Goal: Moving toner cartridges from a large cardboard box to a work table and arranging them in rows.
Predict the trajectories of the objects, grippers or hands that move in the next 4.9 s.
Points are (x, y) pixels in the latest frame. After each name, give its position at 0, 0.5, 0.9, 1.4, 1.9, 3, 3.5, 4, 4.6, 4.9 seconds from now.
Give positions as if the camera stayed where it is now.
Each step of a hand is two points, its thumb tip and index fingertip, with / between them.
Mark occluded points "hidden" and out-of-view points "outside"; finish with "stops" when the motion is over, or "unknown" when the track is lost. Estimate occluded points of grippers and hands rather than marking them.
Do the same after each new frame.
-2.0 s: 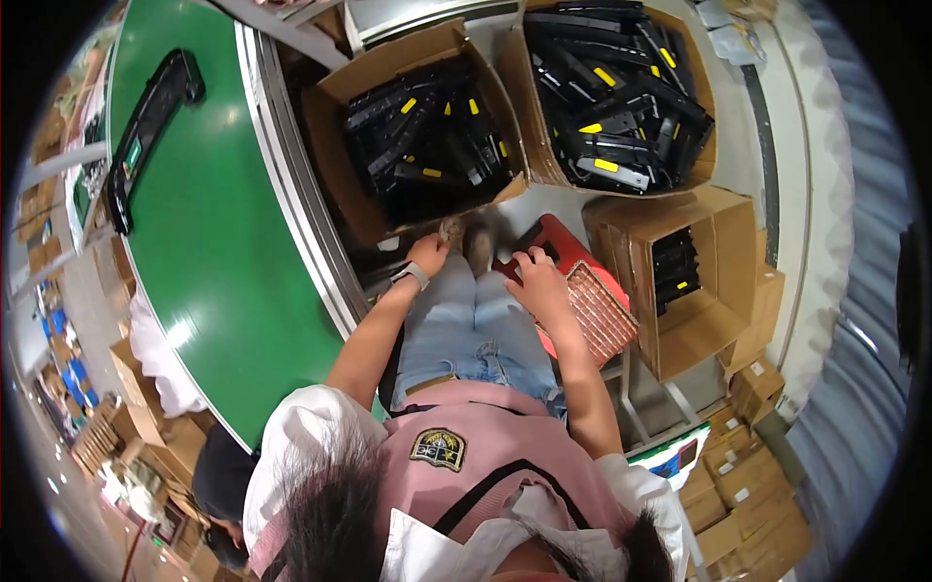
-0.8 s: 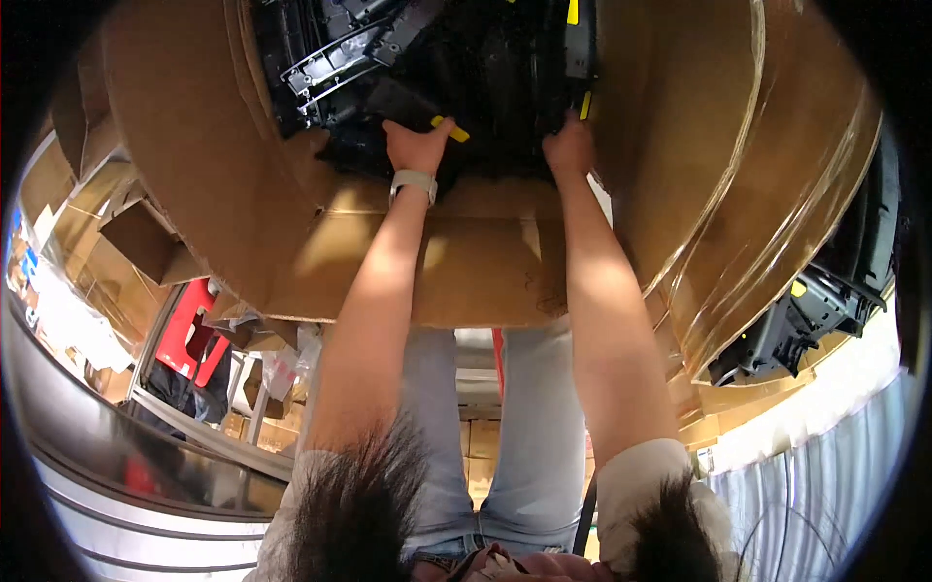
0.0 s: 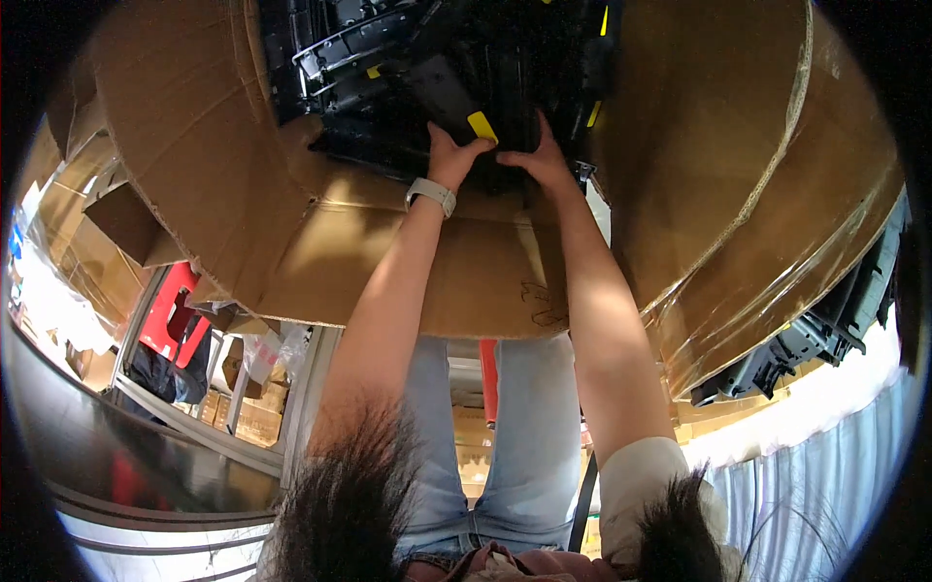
bunch of black toner cartridges: (481, 105) (495, 102) (483, 105) (494, 110) (505, 123) (593, 167) (430, 156) (417, 154) (412, 160) (401, 158)
left hand: (495, 142)/(439, 116) (517, 139)/(454, 118) (494, 129)/(420, 109) (499, 123)/(438, 109) (504, 119)/(449, 113) (588, 155)/(570, 133) (390, 159)/(404, 157) (388, 161)/(406, 149) (375, 156)/(398, 146) (368, 156)/(391, 144)
right hand: (496, 159)/(537, 110) (499, 164)/(530, 105) (499, 149)/(553, 92) (501, 157)/(542, 106) (504, 148)/(536, 121) (621, 202)/(637, 161) (438, 173)/(435, 108) (424, 166)/(433, 106) (490, 123)/(511, 120) (433, 133)/(460, 107)

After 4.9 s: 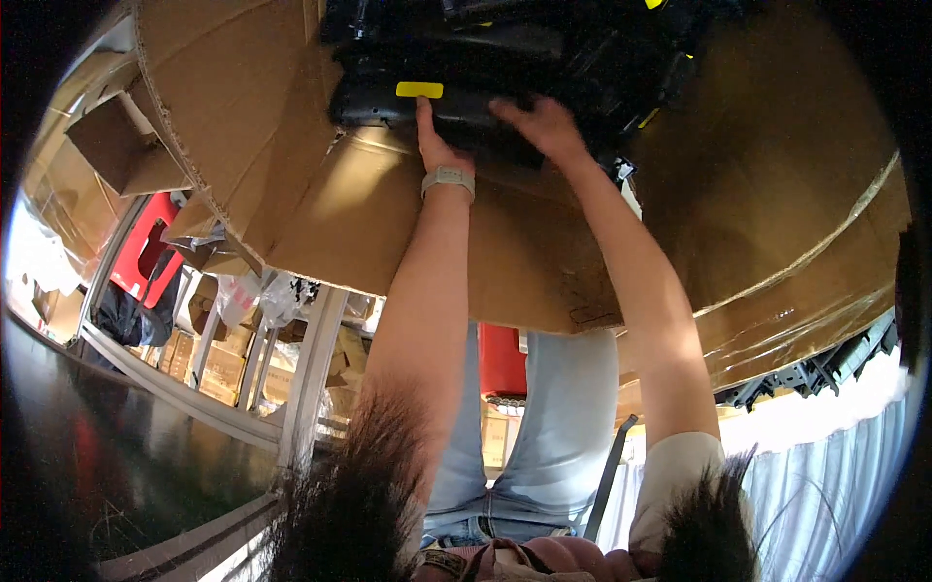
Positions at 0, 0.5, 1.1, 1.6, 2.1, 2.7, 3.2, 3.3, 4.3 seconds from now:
bunch of black toner cartridges: (449, 109) (443, 97) (447, 94) (449, 92) (451, 90) (456, 92) (457, 96) (450, 91) (571, 127)
left hand: (415, 100)/(435, 92) (403, 105)/(433, 93) (404, 105)/(434, 89) (406, 105)/(439, 90) (411, 104)/(438, 92) (410, 108)/(433, 96) (417, 108)/(440, 95) (411, 104)/(438, 91) (536, 192)/(524, 129)
right hand: (498, 92)/(523, 73) (454, 45)/(498, 9) (461, 44)/(509, 8) (468, 33)/outside (457, 11)/outside (456, 80)/(457, 17) (475, 91)/(474, 29) (458, 90)/(458, 26) (595, 228)/(654, 122)

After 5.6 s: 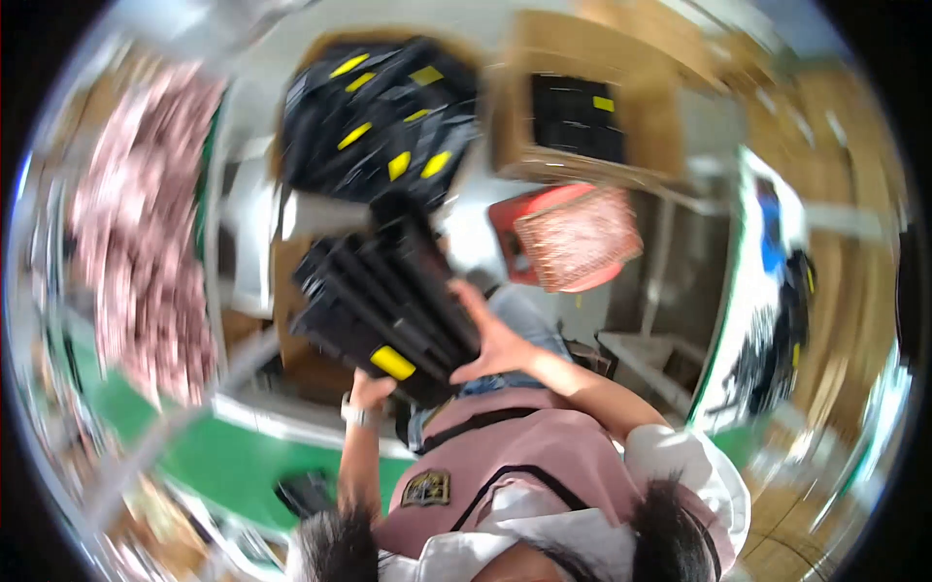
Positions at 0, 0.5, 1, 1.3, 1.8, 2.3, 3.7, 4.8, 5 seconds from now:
bunch of black toner cartridges: (386, 306) (678, 268) (813, 363) (811, 376) (793, 366) (796, 366) (804, 362) hidden hidden
left hand: (393, 385)/(386, 333) (616, 292)/(616, 254) (810, 354)/(803, 345) (818, 369)/(809, 363) (798, 355)/(798, 326) (799, 356)/(806, 334) (771, 360)/(781, 356) (462, 307)/(457, 306) (438, 329)/(439, 330)
right hand: (454, 380)/(452, 284) (645, 351)/(691, 303) (795, 383)/(796, 375) (800, 382)/(798, 384) (787, 374)/(788, 392) (803, 368)/(807, 380) (817, 361)/(816, 359) (550, 287)/(544, 280) (474, 310)/(466, 303)

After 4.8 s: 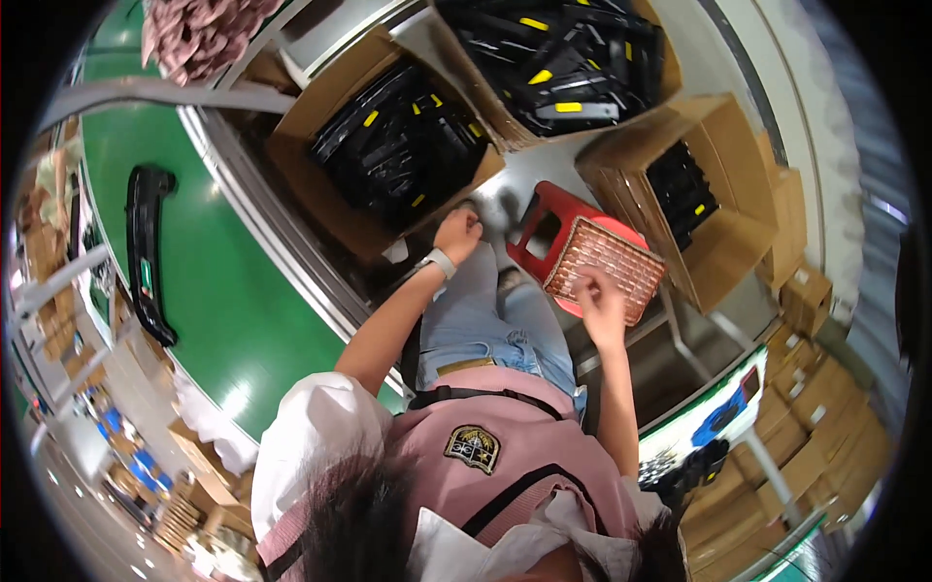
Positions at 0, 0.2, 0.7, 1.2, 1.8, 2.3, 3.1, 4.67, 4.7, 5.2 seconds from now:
bunch of black toner cartridges: hidden hidden hidden (394, 94) (409, 98) (403, 116) (348, 167) (362, 158) stops
left hand: (481, 226)/(476, 221) (441, 222)/(438, 224) (430, 206)/(427, 205) (428, 124)/(426, 127) (414, 101)/(418, 106) (415, 122)/(401, 132) (353, 176)/(342, 182) (342, 155)/(345, 163) (342, 155)/(345, 163) (348, 143)/(343, 154)
right hand: (581, 283)/(581, 273) (503, 236)/(502, 225) (437, 174)/(434, 168) (405, 82)/(391, 64) (420, 96)/(412, 89) (418, 121)/(411, 112) (351, 170)/(354, 149) (370, 133)/(383, 123) (369, 138)/(382, 125) (369, 148)/(367, 139)

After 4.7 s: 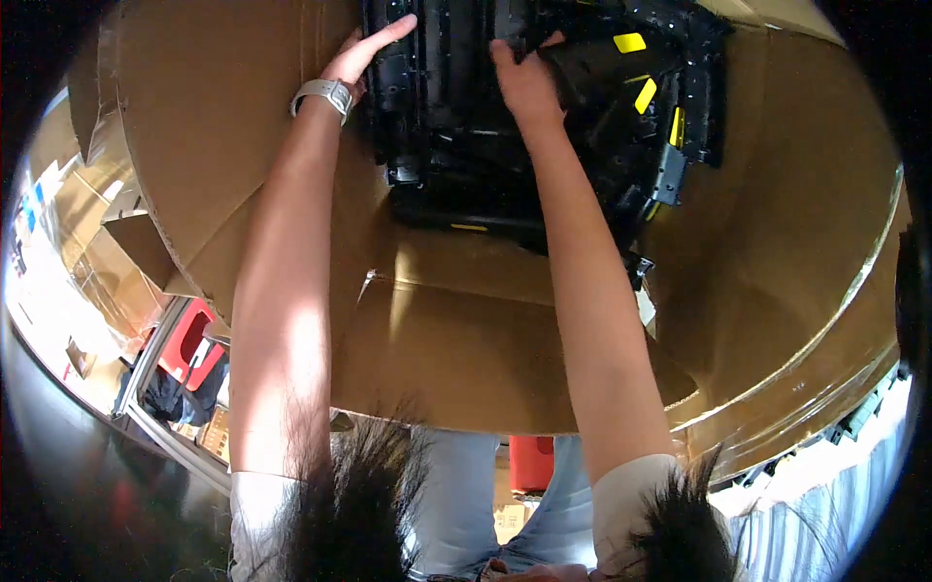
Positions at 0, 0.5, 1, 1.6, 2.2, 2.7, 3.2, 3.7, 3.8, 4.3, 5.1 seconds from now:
bunch of black toner cartridges: (444, 58) (450, 87) (440, 98) (452, 99) (449, 66) (454, 68) (436, 67) (453, 64) (446, 62) (447, 82) outside
left hand: (409, 21)/(402, 27) (453, 17)/(415, 15) (450, 16)/(410, 19) (430, 17)/(384, 20) (410, 29)/(396, 33) (418, 23)/(407, 25) (399, 36)/(392, 37) (420, 39)/(409, 28) (411, 30)/(407, 26) (399, 74)/(389, 69) (502, 578)/(478, 452)
right hand: (506, 41)/(551, 38) (488, 73)/(504, 47) (436, 170)/(439, 168) (445, 153)/(446, 160) (522, 134)/(544, 114) (519, 47)/(572, 55) (491, 70)/(555, 56) (498, 64)/(531, 42) (479, 50)/(521, 32) (432, 114)/(503, 55) outside/(705, 490)

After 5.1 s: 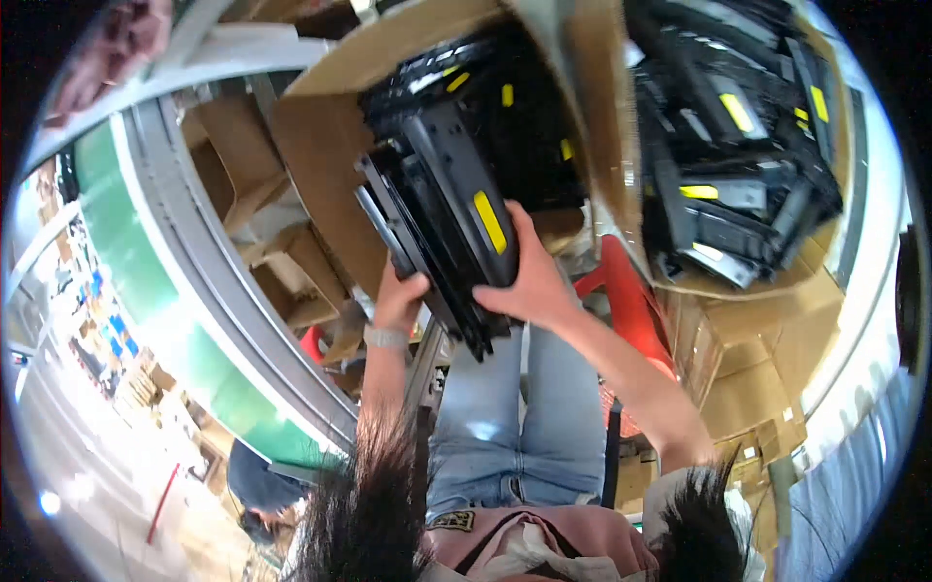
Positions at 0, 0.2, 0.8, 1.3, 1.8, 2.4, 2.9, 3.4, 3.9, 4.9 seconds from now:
bunch of black toner cartridges: (443, 226) (526, 434) (634, 555) outside outside (606, 575) outside outside hidden hidden
large open cardboard box: (444, 145) (444, 145) (444, 145) (444, 145) (444, 145) (444, 145) (444, 145) (444, 145) (444, 145) (586, 178)
left hand: (424, 278)/(414, 237) (478, 446)/(472, 351) (565, 510)/(618, 448) (603, 578)/(631, 560) (615, 579)/(620, 566) (612, 554)/(627, 543) (628, 571)/(630, 561) (674, 455)/(679, 456) (596, 316)/(594, 306) (477, 244)/(466, 245)
right hand: (481, 288)/(510, 202) (531, 466)/(601, 377) (542, 539)/(624, 512) (575, 579)/(584, 564) (605, 579)/(597, 569) (607, 567)/(596, 570) (601, 575)/(596, 574) (655, 528)/(663, 527) (688, 430)/(698, 416) (699, 249)/(699, 253)

